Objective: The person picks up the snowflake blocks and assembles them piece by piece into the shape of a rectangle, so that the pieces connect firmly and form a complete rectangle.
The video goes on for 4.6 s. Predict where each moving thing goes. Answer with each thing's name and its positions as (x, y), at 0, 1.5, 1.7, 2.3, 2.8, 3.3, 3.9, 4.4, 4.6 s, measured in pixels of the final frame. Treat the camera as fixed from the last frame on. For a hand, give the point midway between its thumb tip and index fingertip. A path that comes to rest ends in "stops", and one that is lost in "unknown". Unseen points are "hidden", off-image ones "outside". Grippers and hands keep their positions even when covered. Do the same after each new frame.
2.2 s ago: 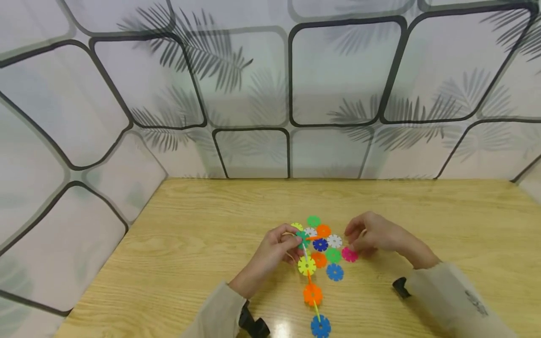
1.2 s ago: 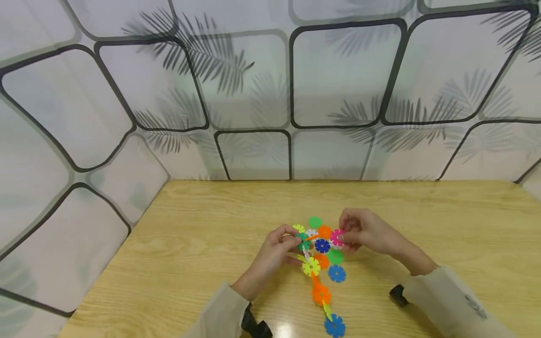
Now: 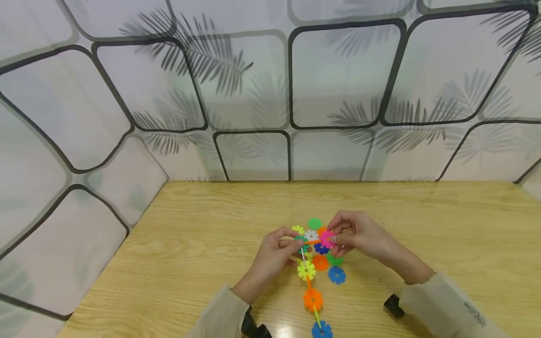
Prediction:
multicolored snowflake block chain: (306, 270) (299, 265) (297, 265) stops
pink snowflake block: (328, 239) (315, 236) (314, 235) (314, 237) stops
right hand: (329, 236) (338, 231) (340, 230) (337, 239) (335, 243) (336, 244) (334, 239) stops

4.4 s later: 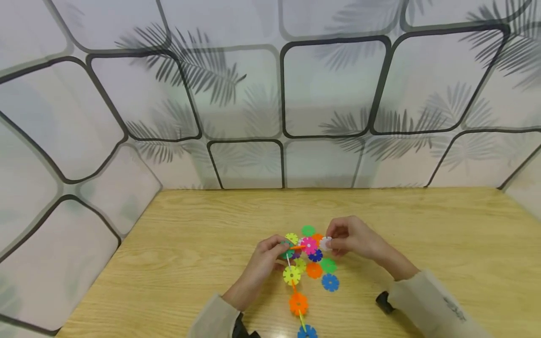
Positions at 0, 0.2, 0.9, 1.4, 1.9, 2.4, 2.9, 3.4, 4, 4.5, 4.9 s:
white snowflake block: (326, 244) (323, 243) (320, 243) (318, 245) (315, 243) (313, 242) (314, 239) (316, 241) stops
right hand: (326, 243) (323, 244) (321, 243) (320, 247) (316, 247) (315, 246) (315, 242) (320, 243) (328, 251) (330, 256) (329, 263)

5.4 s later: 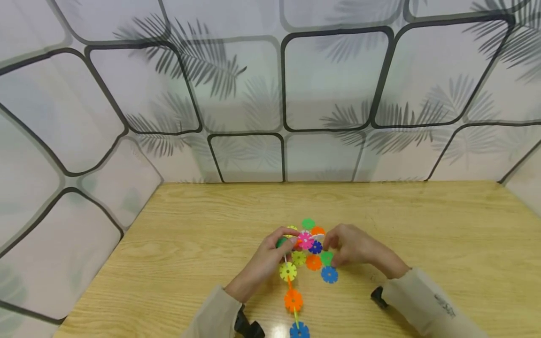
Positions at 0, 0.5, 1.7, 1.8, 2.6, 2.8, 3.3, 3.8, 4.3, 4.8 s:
light green snowflake block: (326, 257) (328, 256) (329, 235) (330, 233) (330, 232) (330, 234) (329, 235) (327, 234) stops
right hand: (327, 260) (330, 260) (327, 231) (328, 230) (330, 229) (329, 230) (327, 232) (326, 231) (325, 232) (323, 226)

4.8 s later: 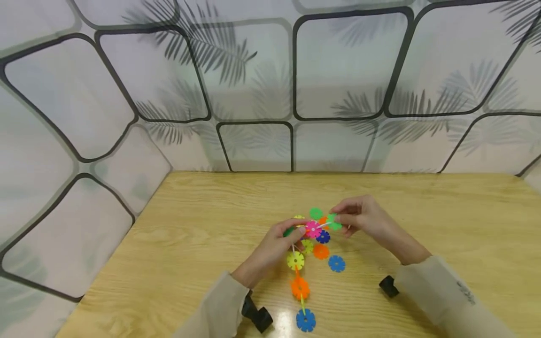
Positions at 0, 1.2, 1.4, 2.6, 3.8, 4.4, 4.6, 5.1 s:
multicolored snowflake block chain: (296, 261) (337, 292) (338, 294) (340, 299) (343, 306) stops
pink snowflake block: (313, 229) (310, 262) (310, 265) (312, 270) (315, 276) stops
white snowflake block: (325, 224) (310, 249) (310, 251) (312, 257) stops
light green snowflake block: (335, 222) (310, 237) (309, 240) (312, 244) (313, 248) stops
orange snowflake block: (324, 220) (324, 220) (324, 220) (326, 223) (334, 219) (334, 240) (334, 242) (330, 244)
left hand: (307, 224) (307, 242) (306, 244) (309, 248) (311, 253) stops
right hand: (331, 217) (316, 222) (326, 214) (326, 221) (330, 223) (331, 242) (332, 246) (329, 250)

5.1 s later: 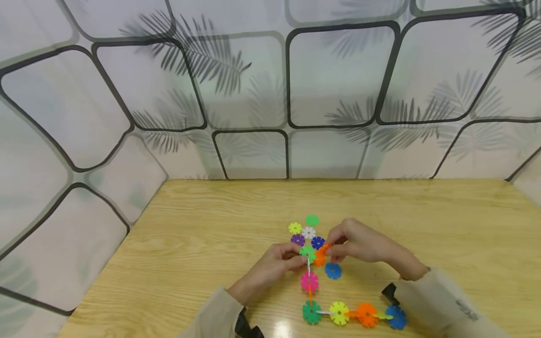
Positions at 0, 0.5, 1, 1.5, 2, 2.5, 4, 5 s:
right hand: (325, 256) (321, 256) (319, 257) (315, 258) (314, 259) (313, 260) (316, 211) (311, 219)

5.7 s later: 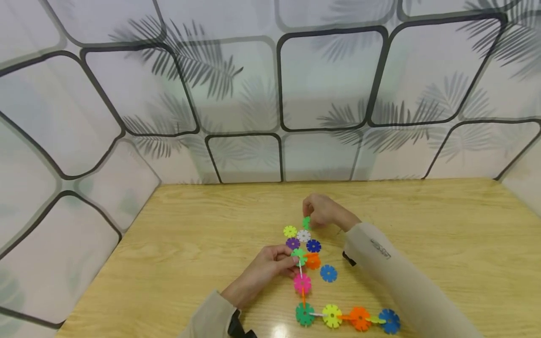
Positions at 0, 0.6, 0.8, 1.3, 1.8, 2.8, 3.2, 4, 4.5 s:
light green snowflake block: (307, 223) (315, 227) (318, 231) (323, 241) (326, 249) (324, 254) (324, 257) stops
right hand: (309, 221) (314, 224) (316, 228) (320, 237) (324, 245) (323, 249) (324, 255) (324, 255) (320, 234)

